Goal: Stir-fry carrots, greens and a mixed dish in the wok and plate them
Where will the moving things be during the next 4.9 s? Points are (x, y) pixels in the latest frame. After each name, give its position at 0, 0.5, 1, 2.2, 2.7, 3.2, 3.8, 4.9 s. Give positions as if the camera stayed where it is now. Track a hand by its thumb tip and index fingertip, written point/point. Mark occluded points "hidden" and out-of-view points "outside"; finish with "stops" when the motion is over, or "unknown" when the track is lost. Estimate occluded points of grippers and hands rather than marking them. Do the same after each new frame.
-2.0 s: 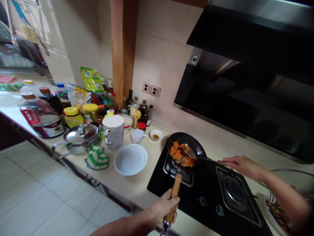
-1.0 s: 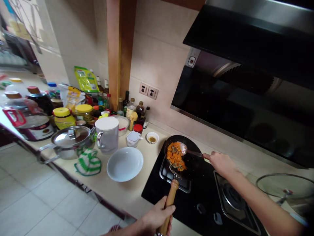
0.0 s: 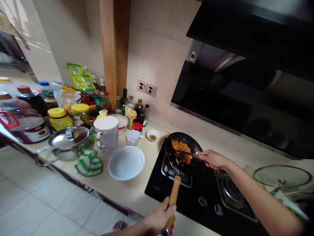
black wok with wooden handle: (184, 153) (186, 151) (189, 152) (187, 153) (189, 152) (197, 162) stops
metal spatula with wooden handle: (189, 153) (203, 161) (201, 149) (194, 153) (196, 162) (189, 164) (193, 169) (201, 168)
white shallow plate: (127, 163) (127, 163) (127, 163) (127, 163) (127, 163) (127, 163) (127, 163) (179, 149)
stir-fried carrot slices: (182, 151) (184, 151) (179, 152) (183, 154) (183, 148) (180, 148) (181, 152) (179, 145)
left hand: (176, 201)/(173, 206) (179, 204)/(175, 200) (179, 204)/(174, 199) (178, 204)/(174, 201) (179, 204)/(175, 201) (152, 188)/(153, 193) (121, 176)/(118, 172) (170, 154)/(167, 147)
right hand: (200, 157)/(198, 161) (219, 166)/(215, 169) (220, 155)/(211, 154) (206, 157)/(202, 160) (207, 169)/(204, 170) (198, 179)/(196, 172) (205, 187)/(202, 178) (224, 197)/(213, 180)

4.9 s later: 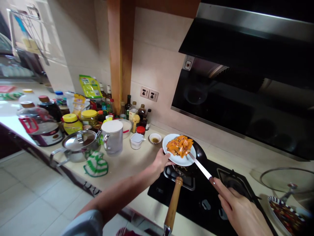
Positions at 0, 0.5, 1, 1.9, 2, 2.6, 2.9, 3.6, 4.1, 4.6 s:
black wok with wooden handle: (195, 158) (195, 158) (195, 158) (195, 158) (195, 158) (184, 151) (188, 153) (190, 157) stops
metal spatula with wooden handle: (201, 168) (198, 160) (213, 164) (193, 157) (195, 153) (193, 164) (191, 163) (199, 170) (202, 170) (207, 161)
white shallow plate: (179, 150) (171, 151) (146, 159) (129, 166) (129, 166) (129, 166) (129, 166) (131, 166) (138, 160) (177, 149)
stir-fried carrot slices: (180, 146) (170, 152) (145, 159) (129, 167) (129, 167) (129, 167) (129, 167) (130, 167) (137, 161) (176, 149)
left hand: (171, 154)/(168, 148) (165, 155)/(161, 151) (140, 167)/(136, 163) (130, 182)/(127, 193) (142, 187)/(140, 198) (181, 208)/(177, 204) (178, 211)/(174, 203) (129, 182)/(127, 182) (131, 171)/(130, 168) (168, 153)/(167, 149)
right hand: (223, 194)/(213, 179) (230, 197)/(213, 171) (233, 174)/(226, 168) (206, 157)/(206, 161) (206, 155)/(205, 159) (205, 169)/(202, 168) (201, 176)/(200, 171) (212, 184)/(211, 180) (218, 186)/(216, 181) (230, 187)/(225, 174)

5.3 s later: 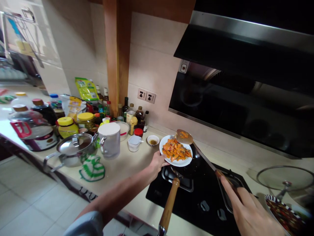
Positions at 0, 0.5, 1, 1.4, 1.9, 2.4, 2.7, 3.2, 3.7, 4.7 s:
black wok with wooden handle: (193, 162) (193, 162) (193, 162) (193, 162) (193, 162) (182, 156) (186, 157) (183, 156) (184, 156) (186, 157)
metal spatula with wooden handle: (205, 159) (207, 163) (196, 156) (198, 154) (201, 169) (203, 173) (201, 168) (201, 160) (200, 166) (191, 167)
white shallow plate: (176, 151) (162, 149) (133, 167) (125, 171) (126, 167) stops
stir-fried carrot slices: (176, 150) (163, 149) (134, 167) (126, 171) (127, 167) stops
left hand: (168, 155)/(167, 151) (155, 156)/(154, 152) (125, 179)/(124, 175) (118, 183)/(117, 180) (138, 186)/(134, 197) (182, 206)/(174, 206) (181, 207)/(174, 206) (180, 206)/(175, 206) (178, 208)/(175, 206) (182, 204)/(174, 205)
right hand: (241, 197)/(223, 176) (228, 170)/(225, 168) (213, 160)/(209, 160) (210, 157)/(207, 157) (214, 163)/(220, 167) (219, 167)/(229, 171) (211, 157)/(218, 158) (208, 154)/(213, 158) (213, 165)/(215, 171) (201, 179)/(200, 174)

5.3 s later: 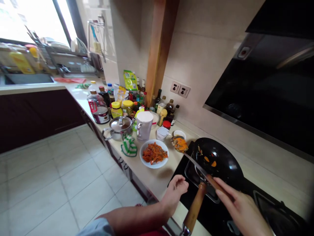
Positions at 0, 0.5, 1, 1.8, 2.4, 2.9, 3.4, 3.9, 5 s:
metal spatula with wooden handle: (197, 165) (171, 164) (174, 158) (176, 159) (250, 187) (244, 168) (245, 182) (230, 180) (227, 171)
left hand: (189, 184)/(185, 182) (175, 176)/(180, 177) (173, 181)/(174, 177) (180, 179)/(184, 170) (203, 207)/(195, 199) (200, 207)/(195, 199) (200, 206)/(194, 197) (201, 206)/(195, 198) (199, 205)/(191, 192)
right hand: (219, 190)/(212, 180) (190, 191)/(178, 177) (196, 200)/(183, 176) (193, 192)/(186, 175) (281, 198)/(276, 203) (263, 176)/(254, 174) (282, 194)/(276, 197) (253, 191)/(247, 188) (249, 189)/(243, 181)

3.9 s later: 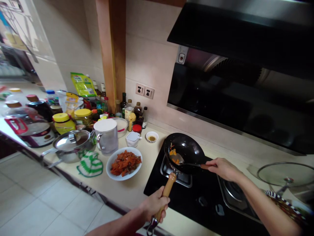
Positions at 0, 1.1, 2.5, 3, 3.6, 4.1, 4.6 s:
metal spatula with wooden handle: (192, 165) (192, 157) (189, 157) (187, 153) (189, 155) (155, 165) (139, 175)
right hand: (207, 167)/(204, 167) (206, 166)/(203, 162) (205, 169)/(202, 164) (203, 165)/(200, 160) (206, 169)/(203, 163) (175, 178)/(170, 169) (152, 208)/(149, 195)

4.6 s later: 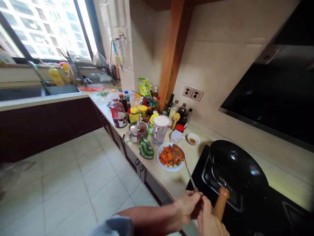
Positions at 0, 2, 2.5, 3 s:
metal spatula with wooden handle: (189, 172) hidden (183, 179) (189, 181)

